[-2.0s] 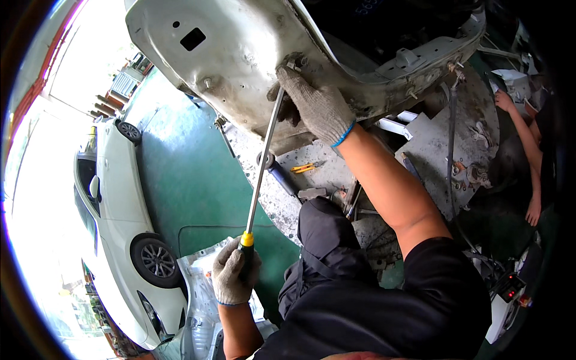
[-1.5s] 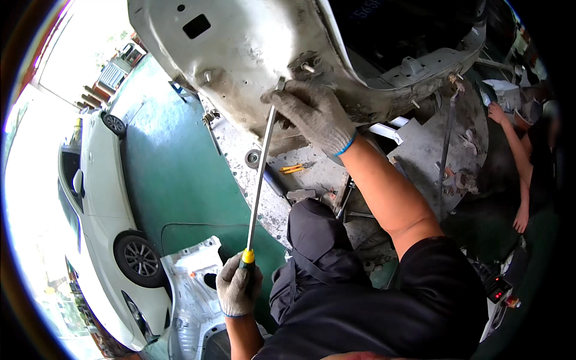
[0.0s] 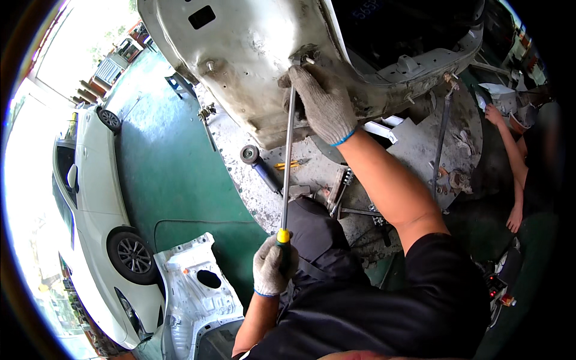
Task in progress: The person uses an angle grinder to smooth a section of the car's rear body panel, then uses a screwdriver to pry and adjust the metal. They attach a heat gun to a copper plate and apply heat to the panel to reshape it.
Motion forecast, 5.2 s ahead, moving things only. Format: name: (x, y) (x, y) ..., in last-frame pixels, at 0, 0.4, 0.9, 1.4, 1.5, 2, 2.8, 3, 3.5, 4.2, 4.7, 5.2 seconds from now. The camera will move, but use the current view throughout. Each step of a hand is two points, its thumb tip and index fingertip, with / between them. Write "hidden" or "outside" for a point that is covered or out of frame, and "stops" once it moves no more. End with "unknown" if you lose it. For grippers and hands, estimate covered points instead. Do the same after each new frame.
long screwdriver with yellow and dark green handle: (287, 171) (283, 177) (273, 184) (290, 170) (283, 168) (281, 167) (273, 171) (276, 166) (281, 165) (283, 158) stops
left hand: (276, 252)/(289, 239) (286, 254)/(304, 240) (280, 245)/(297, 240) (278, 254)/(286, 243) (274, 249)/(284, 238) (293, 241)/(301, 231) (283, 245)/(281, 236) (275, 244)/(272, 234) (290, 240)/(300, 231) (282, 235)/(291, 227) (278, 234)/(288, 225) (273, 234)/(284, 226)
right hand: (292, 72)/(284, 90) (271, 85)/(271, 94) (253, 97)/(259, 100) (299, 88)/(277, 90) (297, 83)/(275, 88) (269, 92)/(268, 102) (270, 91)/(263, 101) (288, 81)/(273, 94) (271, 84)/(266, 93) (281, 77)/(274, 88) stops

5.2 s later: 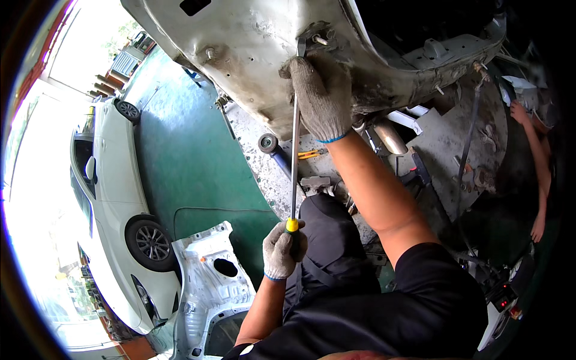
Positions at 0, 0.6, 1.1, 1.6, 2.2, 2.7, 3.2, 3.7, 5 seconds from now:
long screwdriver with yellow and dark green handle: (295, 151) (291, 151) (292, 155) (292, 153) (259, 163) (425, 68) (414, 52) (415, 36) (419, 8)
left hand: (286, 233)/(300, 223) (279, 233)/(294, 225) (284, 235)/(297, 226) (285, 235)/(300, 226) (318, 206)/(324, 189) (364, 25)/(365, 47) (346, 15)/(369, 49) (337, 19)/(359, 49) (337, 9)/(374, 32)
right hand: (291, 61)/(286, 70) (294, 55)/(287, 68) (294, 56)/(286, 71) (296, 61)/(293, 76) (335, 233)/(325, 191) (496, 135)/(491, 111) (499, 98)/(490, 77) (506, 86)/(494, 62) unknown

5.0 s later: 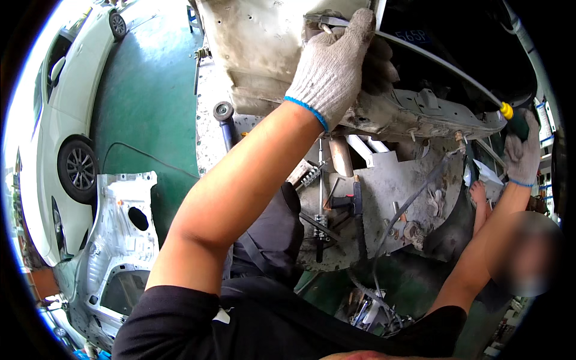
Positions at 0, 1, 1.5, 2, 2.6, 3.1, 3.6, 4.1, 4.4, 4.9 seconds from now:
long screwdriver with yellow and dark green handle: (439, 61) (437, 58) (433, 57) (435, 55) (430, 55) (428, 56) (432, 57) (432, 54) stops
left hand: (367, 14)/(386, 54) (370, 19)/(388, 55) (368, 18)/(387, 56) (369, 12)/(386, 54) (365, 14)/(384, 52) (367, 16)/(380, 42) (374, 18)/(391, 61) (365, 15)/(384, 51) stops
right hand: (529, 116)/(520, 106) (525, 110)/(517, 102) (522, 104)/(512, 98) (521, 106)/(513, 99) (520, 109)/(511, 98) (518, 113)/(513, 101) (520, 105)/(511, 97) (526, 104)/(516, 96) stops

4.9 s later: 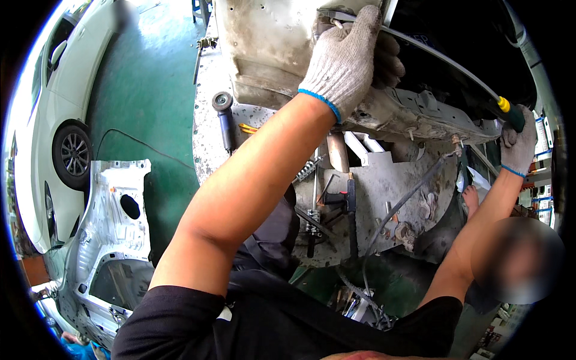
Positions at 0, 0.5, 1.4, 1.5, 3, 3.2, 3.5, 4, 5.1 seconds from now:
long screwdriver with yellow and dark green handle: (438, 54) (437, 55) (437, 54) (438, 54) (436, 52) (427, 54) (421, 131) (316, 196) (220, 94)
left hand: (373, 11)/(391, 47) (378, 11)/(396, 55) (381, 11)/(392, 55) (382, 11)/(392, 55) (375, 10)/(391, 48) (361, 9)/(375, 34) (344, 43)/(319, 56) (263, 10)/(242, 7) (285, 43)/(274, 76)
right hand: (523, 113)/(516, 103) (519, 108)/(513, 99) (520, 110)/(513, 100) (521, 110)/(514, 100) (521, 107)/(517, 96) (509, 116)/(513, 102) (481, 207)/(478, 198) (371, 233)/(365, 233) (137, 182)/(136, 180)

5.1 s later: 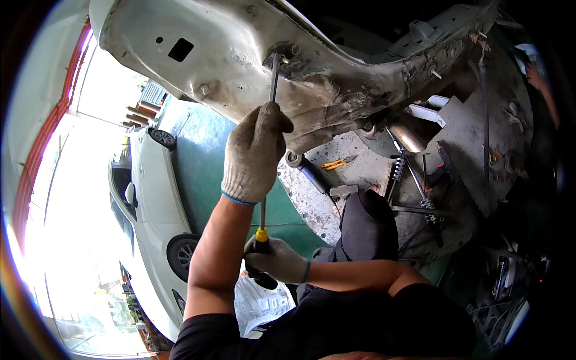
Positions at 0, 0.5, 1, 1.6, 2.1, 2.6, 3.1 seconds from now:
long screwdriver with yellow and dark green handle: (265, 166) (239, 152) (225, 147) (222, 149) (220, 153) (262, 187) (422, 192)
left hand: (270, 104)/(288, 129) (260, 92)/(267, 122) (261, 85)/(260, 115) (256, 90)/(254, 121) (258, 89)/(253, 120) (317, 146)/(319, 137) (256, 63)/(257, 55)
right hand: (247, 259)/(246, 258) (200, 239)/(200, 242) (178, 231)/(180, 236) (167, 236)/(170, 242) (165, 235)/(166, 241) (207, 235)/(206, 228) (424, 245)/(428, 235)

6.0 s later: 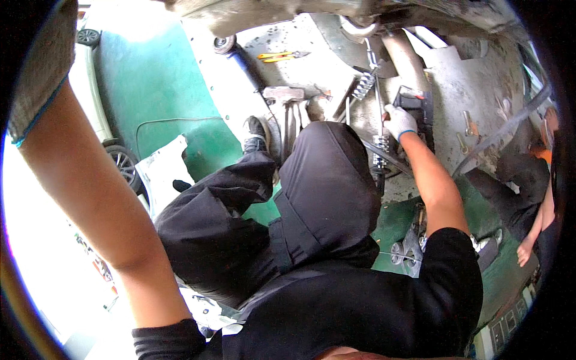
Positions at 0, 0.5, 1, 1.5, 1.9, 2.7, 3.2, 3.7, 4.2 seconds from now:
flat silver metal block: hidden hidden hidden (360, 105) (345, 90) stops
right hand: (385, 121)/(388, 114) (388, 117)/(389, 114) (384, 115)/(389, 115) (392, 119)/(393, 118) (388, 118)/(396, 114) (395, 136)/(398, 139) stops

